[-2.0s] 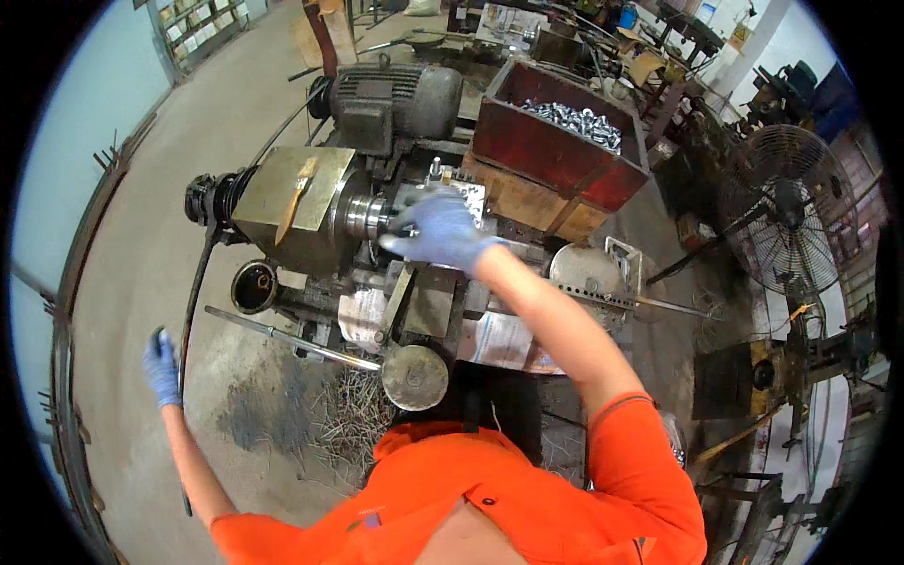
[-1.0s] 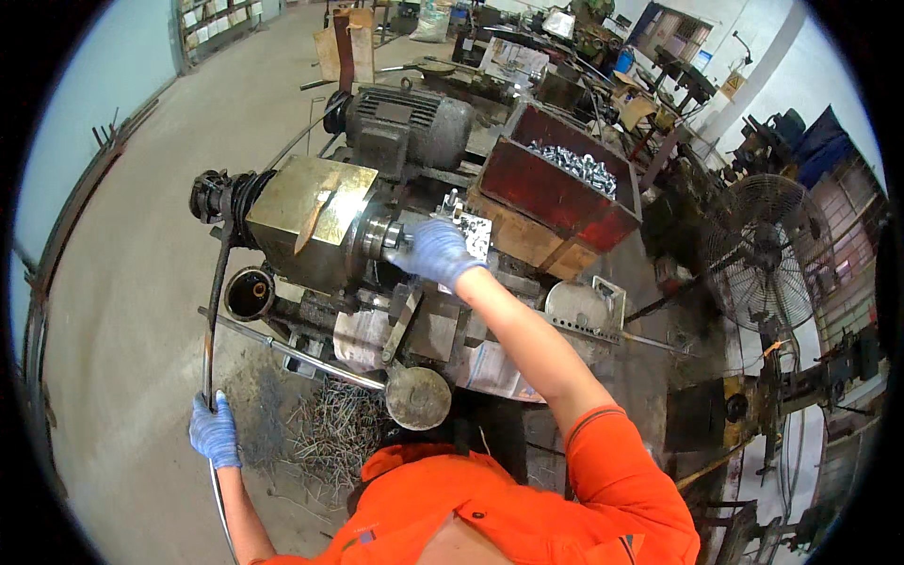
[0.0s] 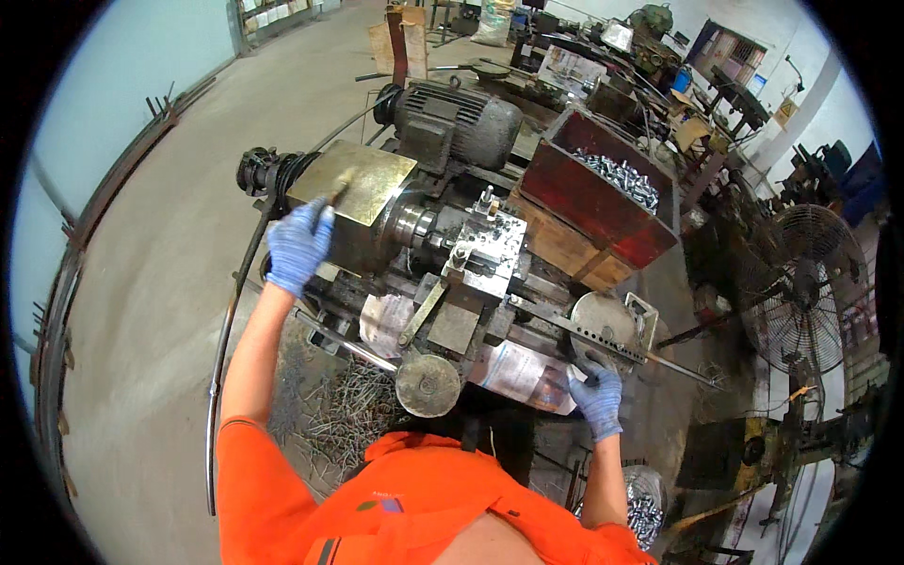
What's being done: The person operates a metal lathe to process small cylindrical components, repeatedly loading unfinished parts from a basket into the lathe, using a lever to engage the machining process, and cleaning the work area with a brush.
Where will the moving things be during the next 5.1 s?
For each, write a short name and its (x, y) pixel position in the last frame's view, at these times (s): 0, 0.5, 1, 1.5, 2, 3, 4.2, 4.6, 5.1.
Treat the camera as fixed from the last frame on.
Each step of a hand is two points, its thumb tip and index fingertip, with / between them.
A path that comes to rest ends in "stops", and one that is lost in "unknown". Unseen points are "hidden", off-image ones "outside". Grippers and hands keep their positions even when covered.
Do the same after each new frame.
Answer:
wooden-handled brush: (333, 196) (361, 223) (364, 160) hidden hidden (356, 190) stops
small metal cylinder: hidden hidden hidden hidden hidden hidden (593, 396) (529, 362) (478, 308)
left hand: (330, 211)/(325, 199) (348, 235)/(346, 226) (367, 167)/(356, 169) (431, 241)/(424, 234) (417, 270)/(413, 264) (354, 295)/(347, 288) (488, 330)/(490, 318) (539, 367)/(524, 368) (412, 310)/(410, 299)
right hand: (568, 372)/(578, 361) (553, 386)/(560, 378) (566, 406)/(574, 401) (573, 408)/(582, 404) (570, 412)/(579, 406) (628, 510)/(628, 518) (565, 431)/(591, 402) (508, 408)/(520, 383) (464, 347)/(475, 329)

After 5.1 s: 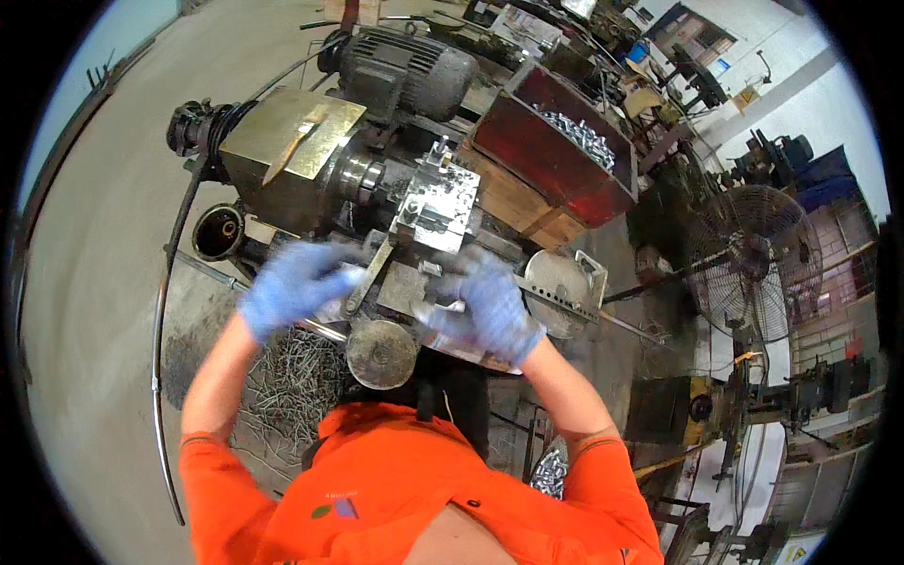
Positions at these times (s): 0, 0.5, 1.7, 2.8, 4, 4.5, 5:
long dark clamping lever: (162, 290) (161, 298) (127, 262) (134, 291) stops
steel feed lever with large disc: (631, 328) (631, 328) (631, 328) (618, 329) (592, 400) stops
small metal cylinder: (431, 268) hidden hidden (379, 193) hidden hidden hidden
left hand: (362, 276)/(358, 262) (161, 342)/(157, 347) (127, 279)/(119, 271) (198, 257)/(196, 251) (237, 240)/(227, 241) stops
right hand: (422, 314)/(432, 294) (368, 212)/(392, 201) (367, 200)/(390, 193) (614, 337)/(628, 334) (601, 463)/(609, 469) stops

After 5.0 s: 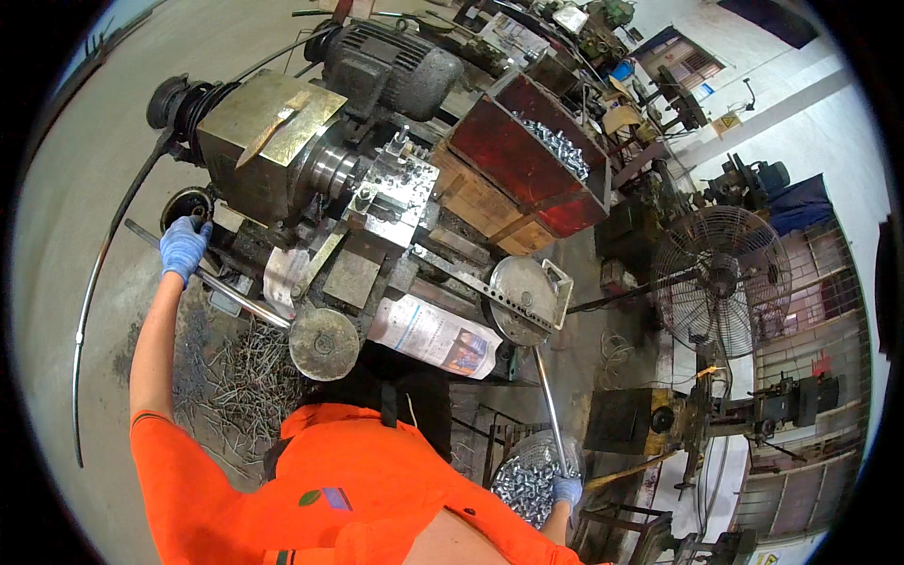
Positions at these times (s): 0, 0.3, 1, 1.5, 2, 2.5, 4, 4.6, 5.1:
steel feed lever with large disc: (551, 410) (550, 410) (548, 412) (547, 413) (546, 414) (545, 415) (604, 334) stops
left hand: (207, 225)/(198, 224) (207, 224)/(198, 224) (206, 221)/(195, 222) (205, 220)/(195, 220) (204, 221)/(194, 220) (204, 221)/(194, 221) (148, 267)/(155, 271) (236, 292)/(222, 289) (167, 261)/(166, 264)
right hand: (558, 476)/(567, 481) (556, 479)/(566, 484) (552, 480)/(562, 487) (550, 482)/(559, 490) (552, 478)/(562, 487) (546, 486)/(557, 493) (543, 364)/(570, 356) (504, 403)/(516, 404) (443, 252)/(459, 236)

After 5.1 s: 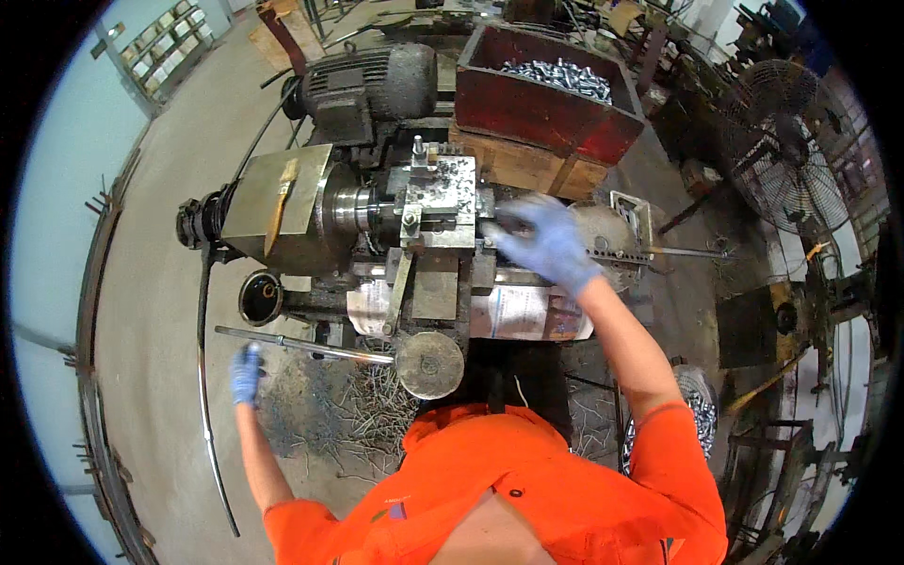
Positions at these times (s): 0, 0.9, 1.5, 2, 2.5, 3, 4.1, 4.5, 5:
wooden-handled brush: (281, 205) (281, 205) (281, 205) (223, 235) (361, 229) (332, 242) (265, 214) stops
long dark clamping lever: (202, 353) (226, 378) (210, 400) stops
small metal cylinder: hidden hidden hidden hidden hidden hidden hidden (673, 388) (519, 301)
left hand: (257, 349)/(257, 351) (240, 392)/(233, 402) (242, 283)/(216, 266) (226, 260)/(220, 249) (358, 250)/(351, 237) (326, 263)/(322, 250) (345, 320)/(342, 319) (348, 319)/(350, 323) (517, 301)/(501, 301)
right hand: (490, 240)/(501, 216) (354, 238)/(383, 218) (515, 110)/(533, 80) (568, 309)/(576, 296) (564, 327)/(568, 311) (590, 329)/(594, 319) (660, 404)/(674, 406) (668, 383)/(676, 385) (514, 369)/(517, 329)

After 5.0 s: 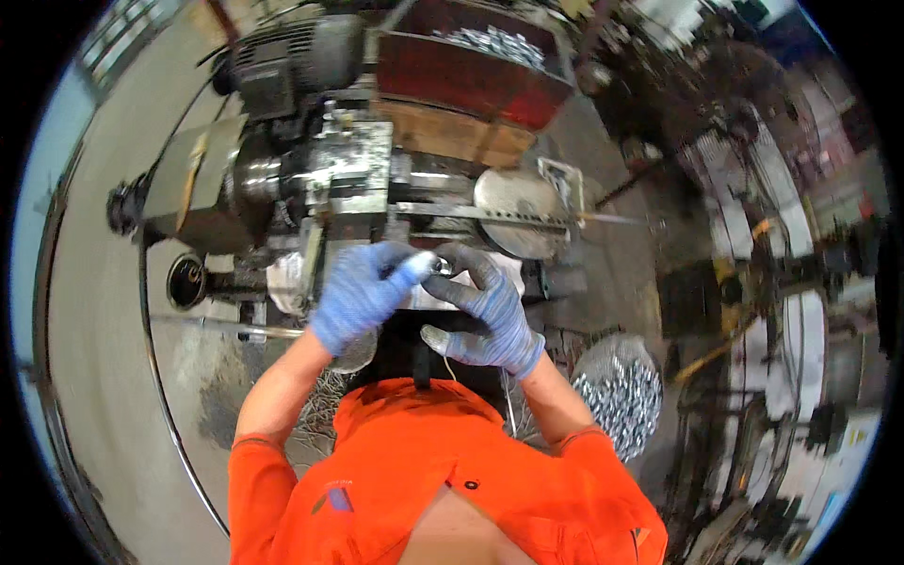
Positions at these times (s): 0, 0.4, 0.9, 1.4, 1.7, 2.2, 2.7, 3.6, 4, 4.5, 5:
long dark clamping lever: (148, 346) (148, 346) (148, 346) (157, 357) (156, 365) (131, 345) (134, 361) stops
steel feed lever with large disc: (610, 219) (610, 219) (610, 219) (610, 219) (610, 219) (610, 219) (610, 219) (611, 221) (618, 289) (618, 313) (616, 313)
small metal cylinder: (439, 264) (374, 225) (312, 187) hidden hidden hidden hidden (306, 181) hidden hidden hidden
left hand: (429, 260)/(417, 264) (400, 259)/(393, 282) (177, 308)/(171, 296) (171, 394)/(175, 402) (182, 421)/(180, 431) (138, 411)/(138, 410) (172, 355)/(173, 355) (176, 316)/(172, 314) (218, 283)/(210, 287) (208, 281)/(201, 288) (208, 281)/(201, 286)
right hand: (430, 334)/(431, 290) (386, 321)/(386, 293) (296, 228)/(311, 199) (293, 207)/(309, 190) (287, 204)/(305, 185) (287, 199)/(307, 178) (327, 165)/(336, 153) (611, 234)/(625, 221) (614, 299)/(630, 302) (643, 377)/(652, 380) (641, 376)/(650, 380)

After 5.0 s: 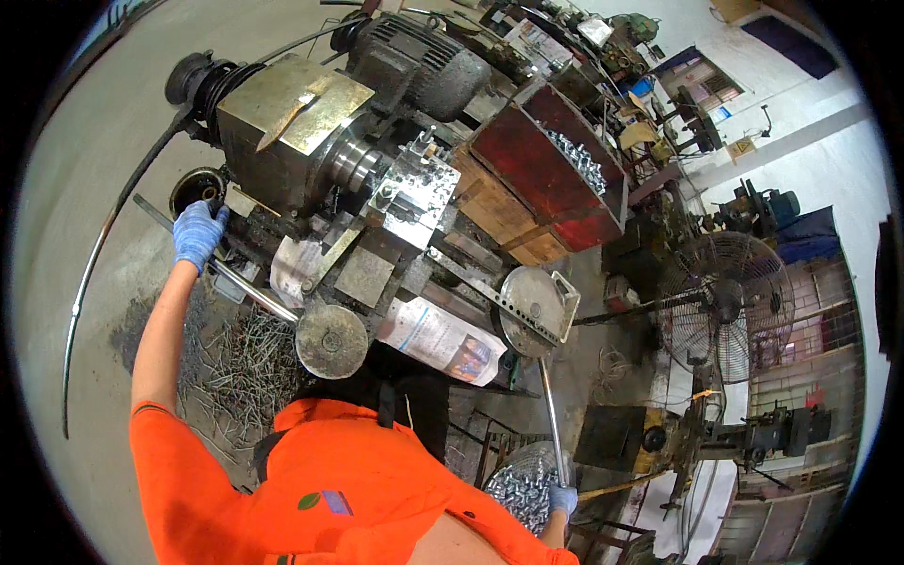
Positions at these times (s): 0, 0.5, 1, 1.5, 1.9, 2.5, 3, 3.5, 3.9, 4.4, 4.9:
steel feed lever with large disc: (554, 424) (551, 421) (549, 421) (548, 424) (546, 422) (539, 431) (538, 430) (537, 430) (536, 430) (535, 430) (556, 409)
right hand: (556, 485)/(562, 491) (551, 486)/(561, 489) (552, 488)/(559, 493) (548, 491)/(557, 496) (548, 485)/(556, 498) (541, 494)/(547, 501) (539, 495)/(546, 502) (538, 495)/(545, 504) (535, 496)/(544, 504) (533, 491)/(540, 500) (550, 418)/(566, 415)

